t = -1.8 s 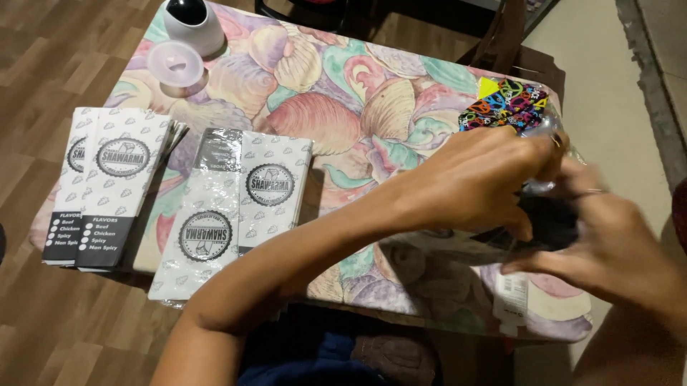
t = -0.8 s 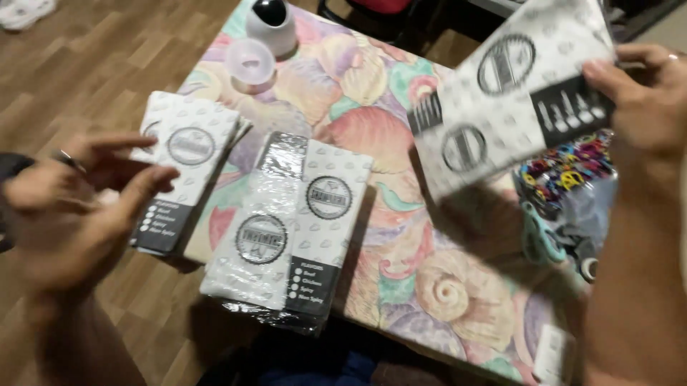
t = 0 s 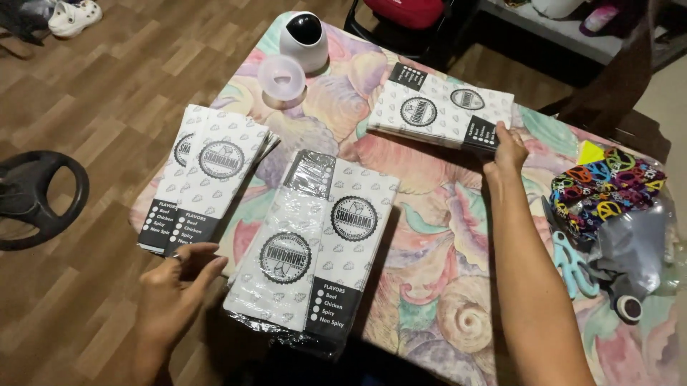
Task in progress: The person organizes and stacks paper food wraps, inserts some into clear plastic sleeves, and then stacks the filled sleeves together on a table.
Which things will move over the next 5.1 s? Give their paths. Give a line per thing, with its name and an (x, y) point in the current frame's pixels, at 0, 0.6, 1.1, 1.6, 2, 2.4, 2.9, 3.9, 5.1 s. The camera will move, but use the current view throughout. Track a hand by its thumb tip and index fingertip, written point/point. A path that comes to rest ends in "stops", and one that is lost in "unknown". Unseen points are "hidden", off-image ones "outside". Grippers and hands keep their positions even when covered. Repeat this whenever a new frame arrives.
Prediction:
plastic-sleeved pack of shawarma wraps: (315, 244) (315, 244) (319, 246) (317, 261) (339, 263) (478, 155) (509, 118) (456, 105) (447, 106)
left hand: (223, 264)/(217, 252) (251, 261)/(240, 255) (257, 277)/(246, 265) (275, 295)/(265, 286) (302, 289)/(286, 272) (355, 170)/(326, 133) (402, 121)/(399, 96) (399, 101)/(392, 75) (252, 253)/(233, 238)
right hand: (498, 123)/(502, 124) (482, 159)/(490, 151) (350, 322)/(357, 317) (304, 370)/(324, 319) (358, 358)/(355, 314) (558, 195)/(559, 225) (579, 150)/(584, 159) (513, 139)/(503, 122) (364, 254)/(369, 227)

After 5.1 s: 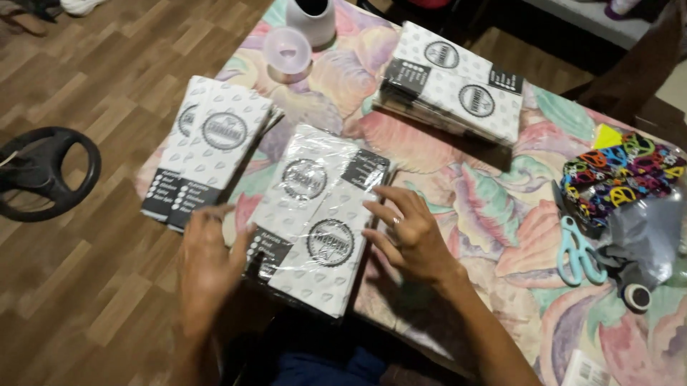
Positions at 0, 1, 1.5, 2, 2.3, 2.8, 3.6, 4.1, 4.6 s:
plastic-sleeved pack of shawarma wraps: (318, 217) (357, 223) (366, 217) (478, 109) (491, 65) (468, 77) stops
plastic-sleeved pack of shawarma wraps: hidden (322, 216) (322, 216) (322, 216) (322, 216) (322, 216) (322, 216) (338, 236) (371, 249)
left hand: (249, 225)/(231, 210) (304, 292)/(305, 297) (314, 284)/(313, 280) (369, 108)/(360, 98) (409, 48)/(392, 53) (393, 75)/(388, 71) (272, 219)/(251, 211) (307, 280)/(285, 251) (348, 305)/(326, 274)
right hand: (362, 231)/(367, 204) (441, 289)/(415, 254) (397, 277)/(398, 271) (555, 130)/(557, 121) (550, 73)/(552, 67) (527, 85)/(525, 84) (375, 309)/(366, 305) (328, 334)/(317, 312) (389, 322)/(405, 295)

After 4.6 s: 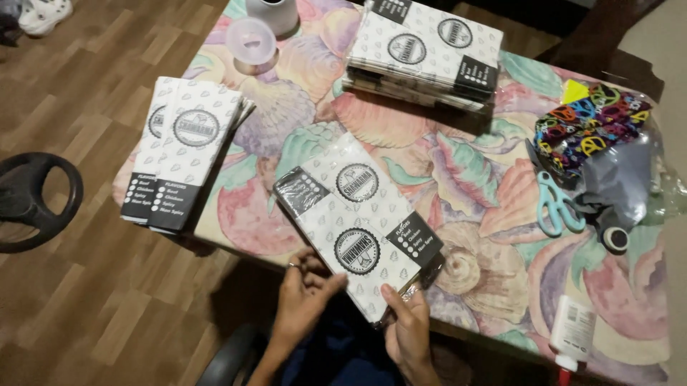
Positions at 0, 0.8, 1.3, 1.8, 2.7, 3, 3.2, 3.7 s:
plastic-sleeved pack of shawarma wraps: (359, 223) (417, 174) (442, 23) (429, 32) (427, 23) (426, 25) (426, 25) (424, 19)
left hand: (341, 277)/(318, 251) (324, 166)/(320, 156) (371, 19)/(371, 10) (357, 39)/(347, 29) (371, 85)/(357, 35) (369, 90)/(356, 37) (370, 88)/(352, 35) (379, 49)/(341, 22)
right hand: (383, 288)/(396, 261) (491, 209)/(493, 188) (503, 47)/(508, 49) (491, 64)/(495, 75) (460, 103)/(505, 34) (457, 104)/(504, 43) (461, 103)/(516, 50) (453, 88)/(510, 56)

